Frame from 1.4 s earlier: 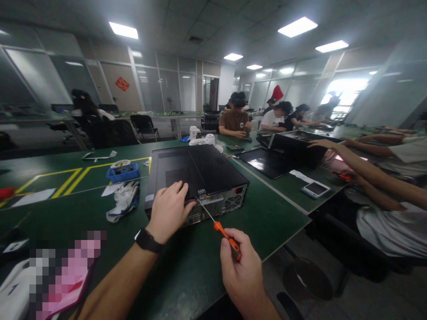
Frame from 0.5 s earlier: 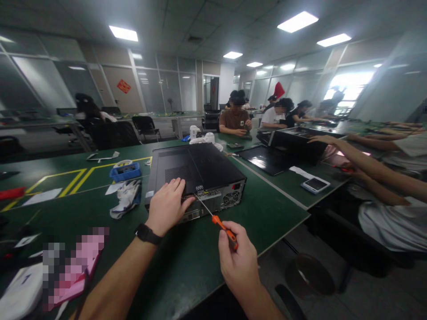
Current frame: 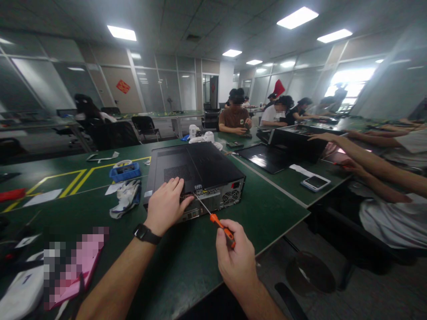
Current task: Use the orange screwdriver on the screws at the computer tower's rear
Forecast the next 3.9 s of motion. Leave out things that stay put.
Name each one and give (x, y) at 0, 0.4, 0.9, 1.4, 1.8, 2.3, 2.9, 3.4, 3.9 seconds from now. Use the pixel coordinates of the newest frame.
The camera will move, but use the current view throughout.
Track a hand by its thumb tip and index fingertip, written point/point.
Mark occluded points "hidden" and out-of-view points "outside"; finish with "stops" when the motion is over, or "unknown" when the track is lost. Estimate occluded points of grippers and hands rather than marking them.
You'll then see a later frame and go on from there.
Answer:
orange and black screwdriver: (214, 219) (214, 219) (214, 219) (215, 220) (227, 213) (252, 196) (252, 169) (251, 169) (251, 180)
black computer tower: (194, 173) (194, 173) (194, 173) (194, 173) (194, 173) (194, 173) (193, 174) (193, 173) (187, 179)
left hand: (191, 196)/(184, 181) (190, 196)/(184, 181) (191, 196)/(184, 181) (192, 195)/(184, 181) (190, 194)/(182, 180) (192, 197)/(182, 180) (191, 198)/(182, 180) (188, 200)/(182, 183) (176, 208)/(172, 188)
right hand: (221, 230)/(219, 223) (221, 230)/(219, 224) (221, 233)/(218, 226) (222, 231)/(219, 224) (234, 226)/(238, 220) (244, 200)/(243, 207) (239, 171)/(245, 180) (239, 173)/(245, 182) (236, 184)/(243, 192)

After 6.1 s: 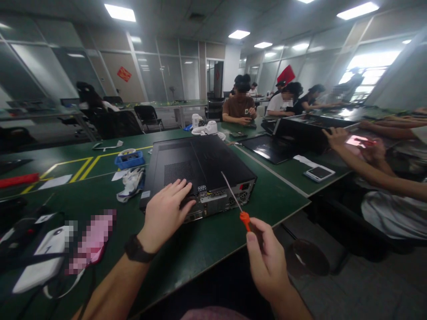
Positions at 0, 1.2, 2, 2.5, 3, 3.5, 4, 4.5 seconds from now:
orange and black screwdriver: (245, 218) (234, 219) (226, 198) (227, 197) (227, 195) (225, 198) stops
left hand: (192, 200)/(191, 185) (196, 189)/(194, 177) (200, 181)/(198, 171) stops
right hand: (249, 233)/(245, 221) (241, 231)/(238, 223) (235, 207)/(230, 201) (235, 206)/(232, 199) (235, 205)/(230, 197) (232, 211)/(226, 203) (232, 211)/(229, 203) (232, 208)/(230, 205)

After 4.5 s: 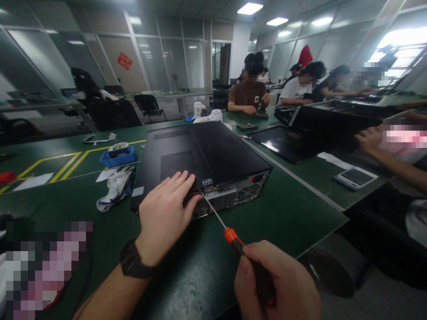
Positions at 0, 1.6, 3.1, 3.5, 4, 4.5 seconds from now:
right hand: (245, 261)/(242, 255) (250, 266)/(243, 251) (251, 268)/(242, 251) (253, 270)/(245, 253) (252, 267)/(243, 248) (251, 264)/(241, 251)

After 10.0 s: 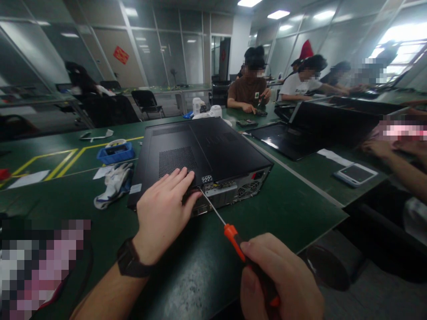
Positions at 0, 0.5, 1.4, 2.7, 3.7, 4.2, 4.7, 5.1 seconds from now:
right hand: (252, 269)/(244, 252) (252, 262)/(243, 247) (251, 264)/(245, 244) (251, 262)/(242, 246) (250, 261)/(246, 245) (251, 260)/(246, 243) (248, 265)/(243, 249) (249, 265)/(244, 244)

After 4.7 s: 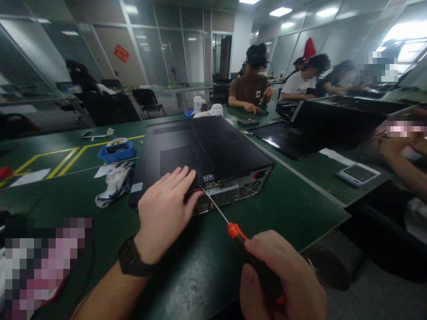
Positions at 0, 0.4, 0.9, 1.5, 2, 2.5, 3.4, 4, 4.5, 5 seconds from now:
right hand: (251, 265)/(246, 249) (252, 266)/(247, 244) (252, 263)/(247, 249) (255, 256)/(247, 245) (257, 261)/(248, 246) (251, 261)/(249, 246) (254, 262)/(248, 245) (253, 259)/(249, 246) (249, 261)/(246, 247) (252, 259)/(247, 247)

